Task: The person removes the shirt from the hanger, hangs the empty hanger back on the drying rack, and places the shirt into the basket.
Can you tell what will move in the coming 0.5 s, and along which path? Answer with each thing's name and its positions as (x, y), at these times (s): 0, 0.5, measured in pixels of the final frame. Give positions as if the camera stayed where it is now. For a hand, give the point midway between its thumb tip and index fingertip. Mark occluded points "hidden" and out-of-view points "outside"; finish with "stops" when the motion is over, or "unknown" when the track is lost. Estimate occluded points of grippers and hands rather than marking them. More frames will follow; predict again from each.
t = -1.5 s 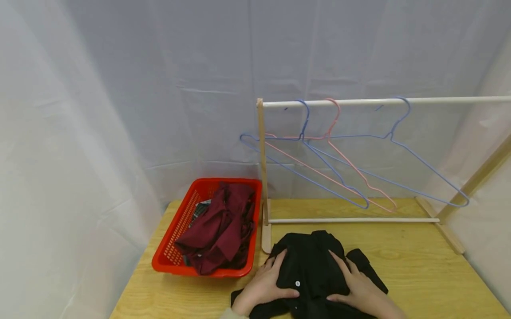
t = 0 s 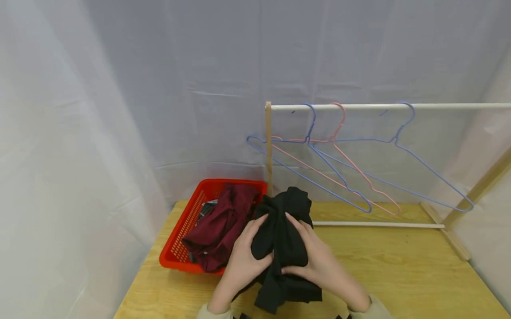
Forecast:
black button-up shirt: (285, 246) (229, 213)
left hand: (266, 229) (214, 199)
right hand: (275, 238) (235, 205)

